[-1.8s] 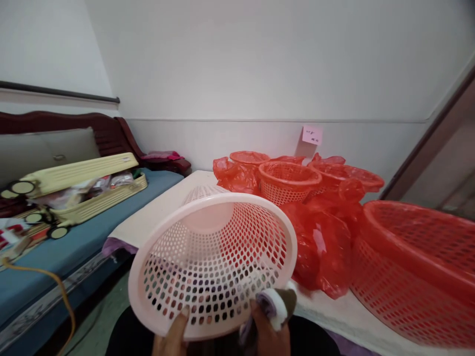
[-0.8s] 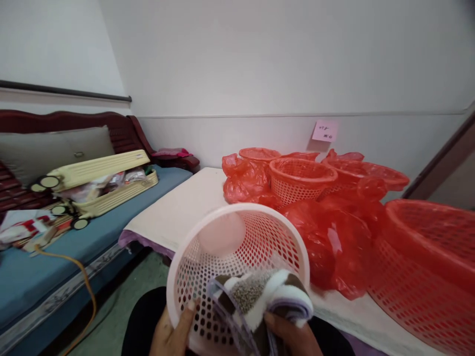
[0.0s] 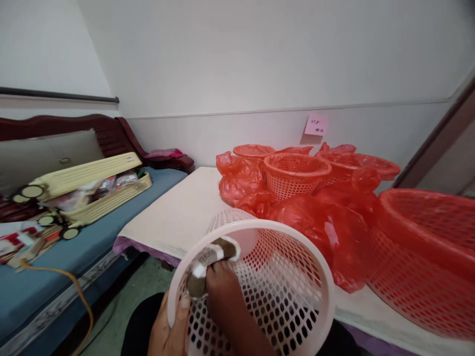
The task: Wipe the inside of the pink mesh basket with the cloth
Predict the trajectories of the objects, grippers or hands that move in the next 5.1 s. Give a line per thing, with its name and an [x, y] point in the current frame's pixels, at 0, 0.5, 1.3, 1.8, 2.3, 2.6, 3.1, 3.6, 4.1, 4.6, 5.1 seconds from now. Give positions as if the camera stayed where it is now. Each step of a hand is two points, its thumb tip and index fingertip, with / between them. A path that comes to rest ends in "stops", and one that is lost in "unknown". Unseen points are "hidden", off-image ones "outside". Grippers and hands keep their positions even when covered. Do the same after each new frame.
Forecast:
pale pink mesh basket: [249, 284] [256, 287] [249, 283] [251, 285] [246, 278] [246, 280] [247, 284] [240, 277] [246, 255] [247, 281] [247, 282]
brown and white striped cloth: [211, 260] [224, 270] [218, 299] [219, 302] [204, 291] [223, 269] [215, 281] [224, 309] [214, 282] [223, 267] [214, 296]
left hand: [189, 294]/[189, 279] [200, 296]/[201, 280] [187, 281]/[188, 268] [191, 273]/[192, 260] [188, 289]/[190, 279] [185, 286]/[187, 274] [183, 287]/[188, 277] [181, 266]/[184, 259] [194, 279]/[193, 268] [190, 294]/[191, 284] [186, 288]/[188, 283]
right hand: [209, 277]/[200, 267] [229, 275]/[220, 258] [225, 335]/[221, 320] [224, 335]/[218, 322] [209, 341]/[200, 298] [230, 289]/[224, 284] [222, 311]/[212, 304] [235, 334]/[227, 330] [218, 328]/[210, 287] [229, 276]/[224, 269] [219, 319]/[216, 315]

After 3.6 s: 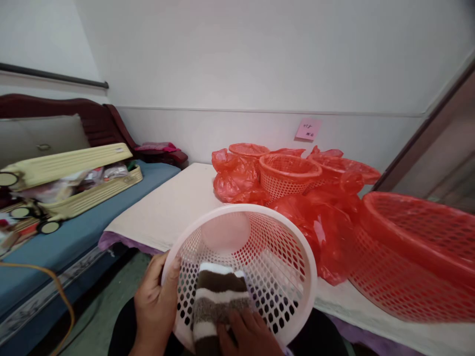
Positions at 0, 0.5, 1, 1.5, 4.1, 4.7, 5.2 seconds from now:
pale pink mesh basket: [237, 271] [243, 250] [243, 274] [243, 275] [224, 271] [226, 274] [231, 275]
brown and white striped cloth: [218, 303] [209, 276] [217, 262] [208, 290] hidden [215, 274] [215, 263]
left hand: [178, 260]/[181, 253] [192, 273]/[190, 262] [187, 288]/[187, 278] [183, 282]/[184, 277] [178, 259]/[166, 271] [167, 277]/[167, 277] [178, 288]/[181, 285]
right hand: [228, 326]/[221, 322] [213, 321]/[206, 281] [223, 270]/[218, 264] [213, 312]/[210, 308] unknown

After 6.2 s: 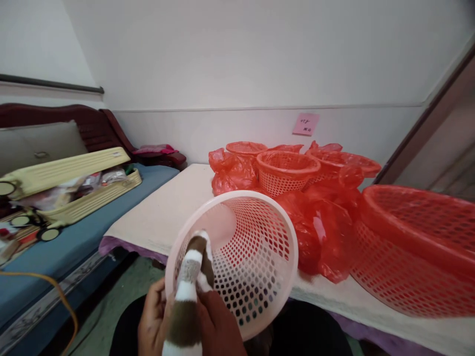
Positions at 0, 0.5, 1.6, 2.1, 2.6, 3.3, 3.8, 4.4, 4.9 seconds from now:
pale pink mesh basket: [232, 263] [233, 277] [228, 272] [224, 259] [227, 274] [236, 276] [231, 271] [224, 272] [216, 268]
brown and white striped cloth: [190, 289] [213, 278] [206, 306] [195, 295] [198, 297] [218, 266] [201, 305] [208, 306] [200, 303]
left hand: [171, 287]/[169, 278] [165, 284]/[166, 275] [167, 265]/[171, 257] [165, 273]/[165, 267] [158, 278]/[159, 268] [178, 286]/[181, 272] [173, 273]/[177, 260] [167, 260]/[169, 249] [156, 266]/[158, 259]
right hand: [192, 309]/[187, 310] [221, 298]/[214, 289] [217, 331]/[212, 326] [199, 318]/[194, 303] [204, 321]/[201, 310] [226, 261]/[222, 261] [209, 344]/[208, 334] [217, 320]/[219, 323] [203, 320]/[200, 316]

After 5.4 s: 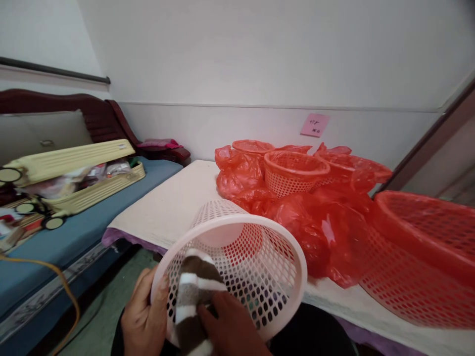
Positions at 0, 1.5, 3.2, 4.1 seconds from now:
pale pink mesh basket: [229, 275] [227, 262] [230, 268] [261, 279]
brown and white striped cloth: hidden [208, 304] [189, 286] [249, 273]
left hand: [167, 277]/[170, 269] [175, 248]/[177, 239] [167, 263]/[169, 254] [214, 240]/[218, 230]

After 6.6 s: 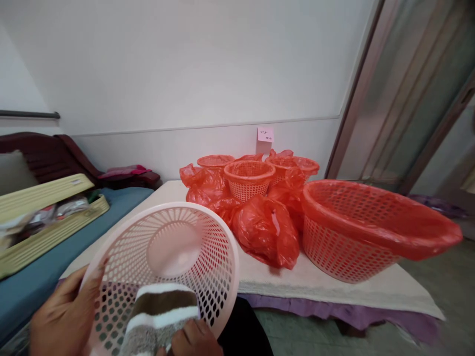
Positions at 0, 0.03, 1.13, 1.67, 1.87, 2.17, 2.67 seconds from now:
pale pink mesh basket: [165, 277] [166, 277] [207, 278] [212, 279] [208, 277] [204, 271] [200, 273]
brown and white striped cloth: [161, 318] [165, 318] [207, 295] [202, 267] [201, 284] [201, 321] [196, 317]
left hand: [104, 267]/[104, 265] [108, 266]/[108, 264] [152, 279]/[156, 266] [168, 278]/[173, 264] [158, 271]/[165, 259] [153, 268]/[159, 254] [145, 268]/[150, 260]
right hand: [157, 346]/[172, 347] [160, 344]/[175, 344] [217, 305]/[217, 306] [205, 276]/[201, 271] unknown

